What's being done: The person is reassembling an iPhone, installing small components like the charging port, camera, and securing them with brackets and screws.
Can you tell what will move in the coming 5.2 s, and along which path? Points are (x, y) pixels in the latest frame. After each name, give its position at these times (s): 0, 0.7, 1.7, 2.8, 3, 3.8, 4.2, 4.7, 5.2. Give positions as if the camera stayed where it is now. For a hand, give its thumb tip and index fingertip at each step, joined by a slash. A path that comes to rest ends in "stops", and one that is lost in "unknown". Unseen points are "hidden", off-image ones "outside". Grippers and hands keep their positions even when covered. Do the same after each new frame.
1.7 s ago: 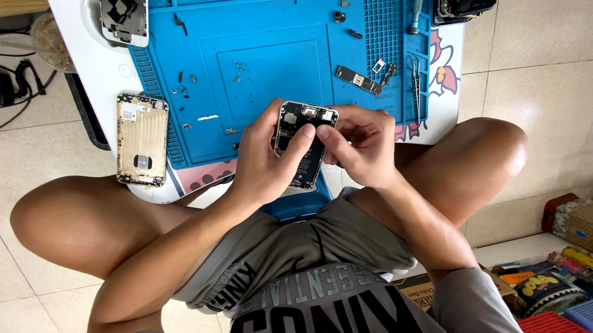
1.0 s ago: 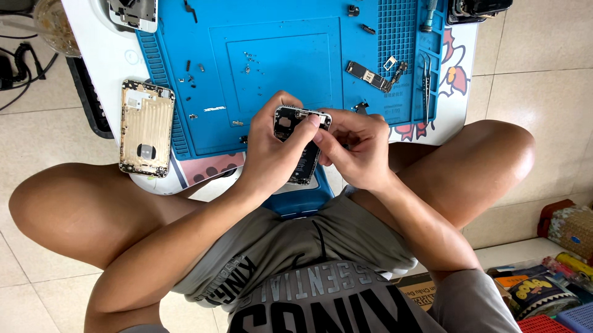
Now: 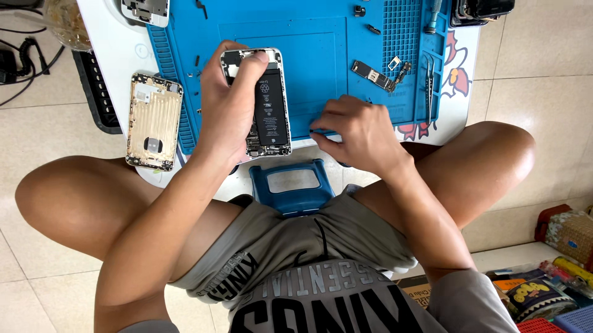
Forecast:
open iPhone body with black battery: (258, 104) (301, 132) outside outside outside outside stops
gold iPhone rear housing: (154, 122) (154, 122) (154, 122) (154, 122) (154, 128) (186, 78) (334, 68) (357, 45) (350, 118)
left hand: (261, 54)/(254, 58) (312, 95)/(313, 80) outside (181, 90)/(138, 58) (152, 112)/(119, 108) (157, 64)/(109, 37) (308, 81)/(285, 37) (332, 102)/(338, 94) (344, 136)/(343, 94)
right hand: (312, 131)/(313, 129) (348, 88)/(344, 91) outside outside outside (349, 112)/(334, 105) (342, 116)/(332, 116) (350, 101)/(342, 103) (366, 92)/(359, 93)

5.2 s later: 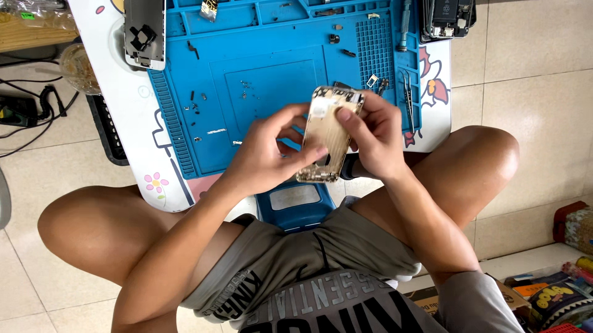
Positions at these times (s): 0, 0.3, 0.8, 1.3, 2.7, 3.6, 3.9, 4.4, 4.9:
gold iPhone rear housing: (329, 134) (308, 160) (311, 166) (306, 163) (310, 159) (306, 160) (306, 158) (309, 163) (307, 164)
left hand: (323, 151)/(320, 113) (316, 128)/(320, 115) (317, 133)/(318, 124) (312, 130)/(316, 121) (306, 132)/(310, 124) (301, 122)/(311, 123) (300, 122)/(308, 125) (300, 121)/(307, 121) (305, 125)/(306, 121)
right hand: (342, 110)/(336, 111) (327, 134)/(314, 137) (332, 133)/(324, 150) (327, 135)/(322, 152) (321, 131)/(316, 143) (323, 131)/(327, 154) (318, 132)/(328, 152) (322, 135)/(326, 152) (316, 130)/(318, 150)

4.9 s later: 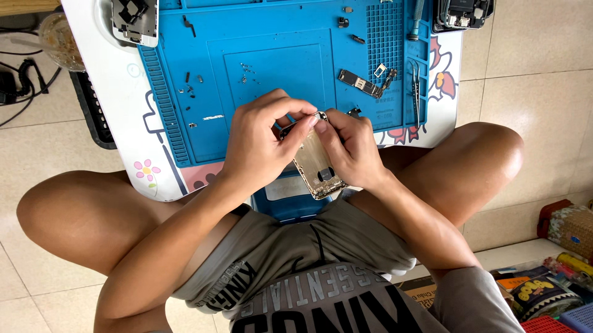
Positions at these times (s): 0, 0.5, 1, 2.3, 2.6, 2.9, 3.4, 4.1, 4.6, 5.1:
gold iPhone rear housing: (313, 157) (302, 133) (254, 95) (311, 145) (315, 152) (317, 156) (318, 147) stops
black flex cable component: (354, 112) (354, 112) (354, 112) (322, 122) (322, 118) (327, 130) (324, 116) (318, 111) stops
left hand: (313, 115)/(314, 112) (303, 102)/(305, 98) (235, 52)/(259, 37) (324, 131)/(334, 114) (326, 142)/(335, 121) (325, 150)/(336, 123) (327, 142)/(334, 118) (328, 135)/(333, 113) (328, 136)/(333, 113) (322, 127)/(330, 122)
right hand: (322, 121)/(323, 143) (379, 69)/(360, 81) (368, 104)/(369, 102) (325, 126)/(333, 97) (329, 115)/(325, 116) (325, 124)/(320, 114) (319, 118)/(326, 105) (330, 106)/(329, 103) (334, 103)/(328, 104) (325, 111)/(328, 102)

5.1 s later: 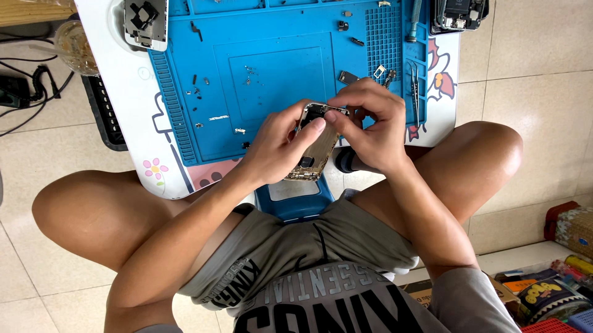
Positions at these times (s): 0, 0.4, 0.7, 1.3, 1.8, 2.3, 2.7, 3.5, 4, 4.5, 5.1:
left hand: (321, 124)/(329, 120) (312, 115)/(326, 125) (306, 113)/(313, 131) (303, 111)/(305, 130) (311, 113)/(305, 132) (312, 112)/(304, 135) (314, 113)/(305, 132) (317, 113)/(310, 129) (317, 114)/(310, 131) (310, 116)/(308, 134) (306, 121)/(312, 133)
right hand: (325, 109)/(327, 101) (325, 110)/(327, 104) (323, 112)/(324, 107) (316, 120)/(318, 110) (318, 116)/(313, 109) (321, 114)/(314, 109) (322, 112)/(313, 111) (325, 114)/(315, 110) (325, 115)/(316, 114) (324, 115)/(318, 112) (320, 114)/(316, 116)

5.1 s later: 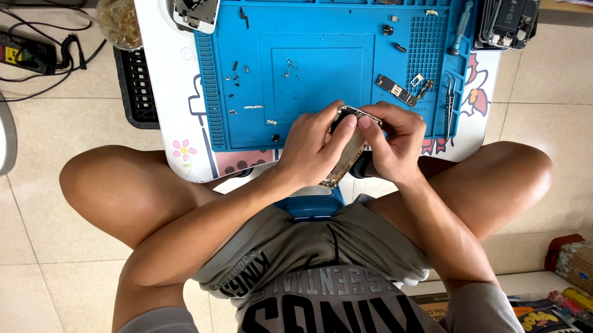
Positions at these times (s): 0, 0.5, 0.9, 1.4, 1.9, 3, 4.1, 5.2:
gold iPhone rear housing: (345, 147) (333, 198) (310, 200) (314, 185) (331, 147) (349, 142) (350, 148) (347, 144)
black flex cable component: (348, 114) (335, 164) (310, 162) (317, 143) (338, 111) (353, 108) (354, 116) (343, 119)
small black oblong clip: (234, 66) (234, 66) (234, 64) (297, 86) (371, 112) (374, 111) hidden hidden
left hand: (352, 119)/(351, 132) (333, 169)/(332, 188) (302, 168)/(303, 184) (310, 147)/(333, 137) (341, 118)/(353, 111) (347, 114)/(351, 87) (350, 125)/(365, 105) (349, 120)/(361, 114)
right hand: (361, 114)/(355, 115) (306, 86)/(303, 83) (230, 57)/(233, 63) (235, 50)/(237, 47) (370, 103)/(376, 103) (383, 106)/(385, 109) (380, 109)/(370, 116) (359, 114)/(365, 118)

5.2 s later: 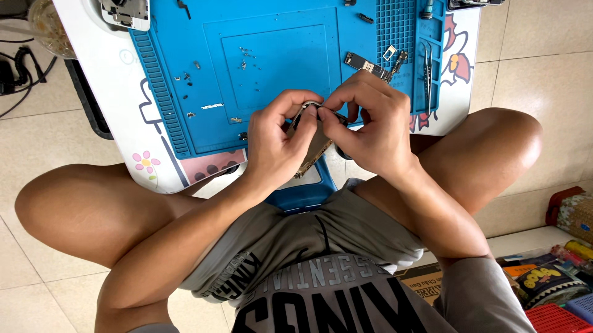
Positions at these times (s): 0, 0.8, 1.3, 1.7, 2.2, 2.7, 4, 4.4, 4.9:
gold iPhone rear housing: (311, 140) (308, 139) (304, 139) (305, 140) (302, 139) (300, 140) (300, 144) (297, 142) (297, 137)
black flex cable component: (304, 113) (299, 110) (299, 109) (298, 110) (299, 108) (297, 109) (307, 100) (303, 97) (293, 102)
left hand: (310, 112)/(323, 104) (309, 110)/(319, 104) (314, 107)/(322, 101) (311, 108)/(319, 104) (313, 107)/(318, 100) (310, 109)/(316, 103) (306, 112)/(319, 90) (299, 109)/(314, 84) (309, 112)/(313, 85)
right hand: (322, 105)/(327, 109) (323, 111)/(326, 106) (324, 112)/(324, 105) (322, 112)/(324, 104) (321, 111)/(324, 103) (320, 112)/(323, 103) (323, 102)/(324, 95) stops

